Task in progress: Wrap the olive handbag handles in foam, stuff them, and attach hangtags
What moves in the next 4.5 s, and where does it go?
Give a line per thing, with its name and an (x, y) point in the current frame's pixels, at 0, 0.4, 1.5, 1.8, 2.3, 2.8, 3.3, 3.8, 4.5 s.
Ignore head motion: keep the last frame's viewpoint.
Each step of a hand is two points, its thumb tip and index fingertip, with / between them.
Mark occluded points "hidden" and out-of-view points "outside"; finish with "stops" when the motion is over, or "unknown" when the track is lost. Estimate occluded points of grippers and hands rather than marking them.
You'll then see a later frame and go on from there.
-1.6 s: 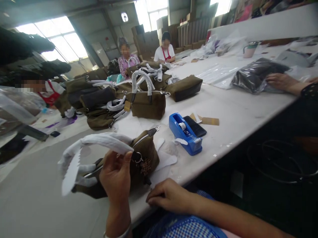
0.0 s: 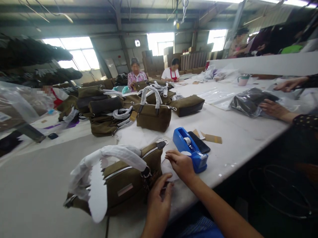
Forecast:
left hand: (170, 183)/(172, 175) (179, 186)/(183, 188) (173, 199)/(177, 202) (151, 198)/(148, 188) (151, 189)/(142, 181) (153, 193)/(146, 183) (145, 191)/(148, 186) (144, 190)/(146, 189) (151, 186)/(144, 182)
right hand: (168, 157)/(166, 157) (188, 188)/(187, 194) (171, 188)/(168, 192) (159, 182)/(155, 183) (166, 183)/(161, 185) (160, 178)/(155, 178) (155, 179)/(151, 182) (155, 181)/(150, 181) (157, 189)/(156, 190)

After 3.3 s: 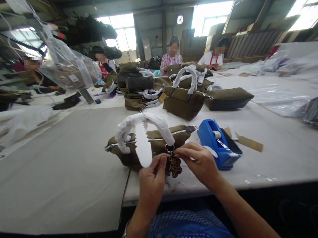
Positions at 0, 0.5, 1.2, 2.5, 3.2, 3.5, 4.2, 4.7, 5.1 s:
left hand: (167, 158)/(169, 157) (166, 157)/(168, 157) (172, 158)/(166, 151) (170, 161)/(167, 151) (171, 163)/(174, 157) (171, 153)/(169, 152) (159, 152)/(160, 153) (172, 157)/(177, 154) (180, 158)/(180, 152)
right hand: (178, 152)/(173, 154) (178, 154)/(173, 152) (179, 160)/(178, 161) (179, 153)/(175, 154) (175, 155)/(173, 145) (175, 156)/(172, 146) (192, 166)/(188, 161) (215, 162)/(208, 157) (191, 154)/(190, 148)

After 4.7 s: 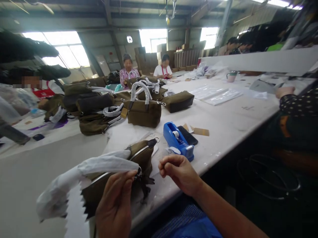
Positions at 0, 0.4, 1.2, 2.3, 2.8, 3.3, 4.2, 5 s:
olive handbag with leopard charm: (109, 182) (109, 182) (109, 182) (109, 182) (109, 182) (109, 182) hidden (107, 172)
olive handbag with wrapped handles: (145, 114) (145, 114) (145, 114) (145, 114) (145, 114) (145, 114) (143, 115) (179, 109)
brown cardboard hangtag: (124, 112) (124, 112) (124, 112) (124, 112) (124, 112) (124, 112) (124, 112) (131, 103)
left hand: (129, 180)/(133, 175) (140, 176)/(138, 170) (140, 177)/(138, 168) (139, 179)/(137, 170) (139, 180)/(137, 171) (160, 175)/(166, 168) unknown
right hand: (164, 168)/(161, 164) (146, 168)/(146, 162) (145, 172)/(143, 172) (144, 174)/(142, 174) (161, 159)/(156, 155) (194, 132)/(194, 128) (152, 108)/(154, 107) (204, 93)/(207, 91)

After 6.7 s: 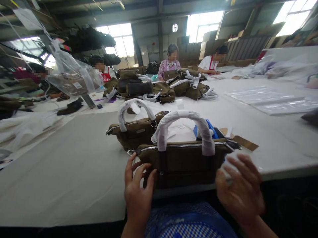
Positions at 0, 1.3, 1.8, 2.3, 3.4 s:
brown cardboard hangtag: hidden (161, 187) (171, 185) (173, 180) (174, 185)
left hand: (152, 170)/(150, 167) (159, 169)/(160, 163) (161, 162)/(166, 160) (161, 158)/(162, 158) (159, 159)/(161, 154)
right hand: (215, 171)/(221, 163) (175, 170)/(166, 169) (181, 183)/(171, 153) (164, 163)/(162, 161) (164, 159)/(161, 159)

